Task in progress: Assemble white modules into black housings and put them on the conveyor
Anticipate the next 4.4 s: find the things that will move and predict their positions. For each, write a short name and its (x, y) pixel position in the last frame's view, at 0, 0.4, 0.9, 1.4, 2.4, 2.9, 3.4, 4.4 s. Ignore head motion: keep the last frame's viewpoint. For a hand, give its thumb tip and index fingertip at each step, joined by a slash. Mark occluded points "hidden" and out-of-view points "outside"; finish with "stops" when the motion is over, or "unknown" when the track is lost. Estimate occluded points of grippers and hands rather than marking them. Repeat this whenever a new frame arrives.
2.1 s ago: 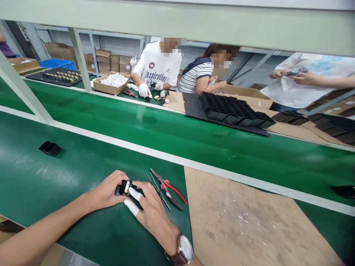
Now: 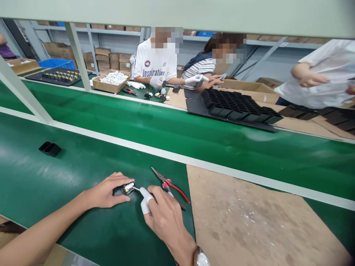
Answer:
black plastic housing: (128, 189) (130, 191) (126, 192) (126, 193) (126, 191) (130, 194) (128, 173) (161, 125)
white circuit module: (129, 187) (132, 190) (129, 190) (129, 192) (129, 191) (132, 192) (128, 170) (161, 123)
metal tweezers: (140, 191) (143, 191) (139, 191) (140, 194) (139, 184) (139, 185) (145, 184) hidden
left hand: (130, 199)/(136, 182) (130, 199)/(136, 188) (130, 200)/(136, 189) (128, 198)/(136, 190) (127, 197)/(131, 189) (128, 194)/(131, 195) (118, 168)/(116, 161) (140, 177)/(143, 175)
right hand: (151, 197)/(143, 198) (152, 197)/(147, 201) (148, 196)/(144, 204) (150, 198)/(145, 203) (138, 199)/(133, 191) (142, 194)/(139, 188) (155, 196)/(145, 189) (150, 194)/(144, 188)

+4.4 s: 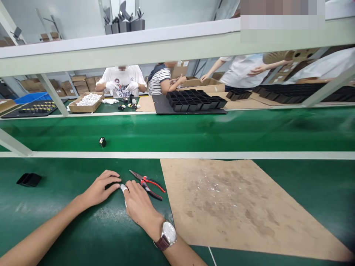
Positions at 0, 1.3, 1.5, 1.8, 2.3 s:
left hand: (117, 182)/(120, 179) (101, 179)/(102, 186) (101, 180)/(102, 185) (100, 179)/(102, 184) (98, 178)/(98, 184)
right hand: (130, 196)/(124, 192) (137, 192)/(128, 186) (137, 194)/(128, 185) (139, 189)/(130, 184) (132, 189)/(124, 186)

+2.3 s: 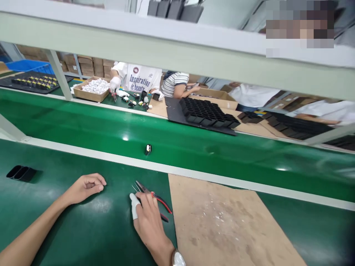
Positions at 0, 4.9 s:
metal tweezers: (136, 190) (144, 198)
left hand: (103, 187)/(101, 193) outside

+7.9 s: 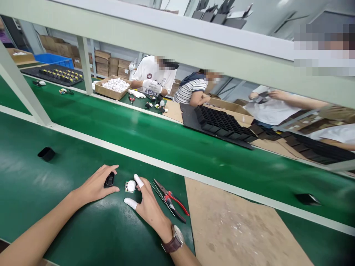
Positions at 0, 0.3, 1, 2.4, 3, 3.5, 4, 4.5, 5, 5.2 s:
metal tweezers: (162, 199) (162, 199) (162, 199) (162, 199) (162, 199) (162, 199) (162, 199) (153, 186) (143, 193) (136, 196)
black plastic housing: (109, 180) (109, 181) (118, 197) (125, 199) (126, 199) (129, 199) (125, 198) (124, 198) (122, 199) (124, 201)
white circuit module: (130, 186) (129, 188) (134, 194) (134, 202) (134, 199) (133, 200) (127, 196) (124, 193) (124, 194) (125, 197)
left hand: (117, 187)/(119, 167) (115, 190)/(118, 165) (118, 205)/(123, 173) (126, 202)/(132, 179) (128, 203)/(133, 178) (129, 204)/(134, 179) (125, 204)/(131, 181) (122, 200)/(130, 180) (124, 203)/(130, 180) (127, 211)/(132, 181)
right hand: (129, 198)/(133, 175) (133, 194)/(132, 177) (140, 198)/(136, 186) (140, 208)/(142, 195) (139, 208)/(140, 193) (139, 208)/(139, 194) (130, 211)/(128, 203) (154, 201)/(150, 191) (155, 205)/(146, 196) (150, 209)/(141, 204)

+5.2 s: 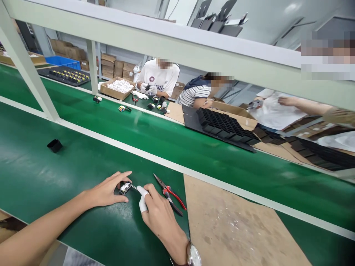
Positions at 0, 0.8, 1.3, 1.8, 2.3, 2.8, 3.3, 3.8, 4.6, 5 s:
metal tweezers: (136, 188) (132, 187) (133, 189) (136, 191) (136, 191) (136, 190) (140, 187) (162, 200) stops
black plastic housing: (125, 188) (123, 190) (124, 191) (126, 192) (127, 191) (126, 191) (126, 192) (127, 194) (137, 191) (138, 176)
white circuit module: (126, 187) (125, 189) (125, 189) (128, 190) (128, 189) (128, 189) (127, 190) (128, 193) (139, 190) (143, 174)
left hand: (127, 200)/(133, 173) (130, 206)/(134, 176) (128, 205)/(135, 176) (127, 199)/(135, 177) (127, 199)/(135, 176) (127, 199)/(135, 176) (127, 199)/(135, 177) (128, 198)/(130, 193) (129, 197)/(131, 199) (123, 166)/(119, 168)
right hand: (149, 198)/(141, 193) (143, 197)/(138, 201) (144, 198)/(139, 203) (151, 200)/(144, 203) (148, 198)/(141, 199) (146, 197)/(142, 203) (152, 196)/(143, 189) (136, 199)/(131, 190) (141, 196)/(140, 187) (135, 205)/(135, 212)

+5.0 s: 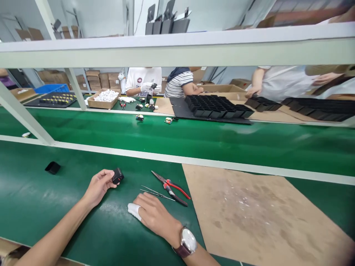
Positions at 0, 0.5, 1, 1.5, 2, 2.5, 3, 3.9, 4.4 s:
black plastic housing: (117, 176) (129, 151) (136, 146) stops
white circuit module: (120, 174) (130, 148) (136, 143) stops
black plastic housing: (53, 168) (53, 168) (53, 168) (53, 168) (65, 167) (103, 170) (111, 177) (108, 180) (109, 182)
left hand: (116, 171)/(115, 175) (120, 151)/(118, 148) (113, 144)/(113, 139) (56, 147)/(54, 142) (70, 170)/(69, 160) (105, 173)/(106, 162) (119, 184)/(115, 168) (115, 186)/(116, 174) (90, 152)/(87, 146)
right hand: (135, 207)/(137, 214) (127, 215)/(131, 216) (129, 212)/(132, 214) (128, 216)/(125, 202) (130, 213)/(124, 205) (130, 213)/(124, 205) (129, 214)/(125, 207) (161, 193)/(151, 192) (138, 206)/(129, 201)

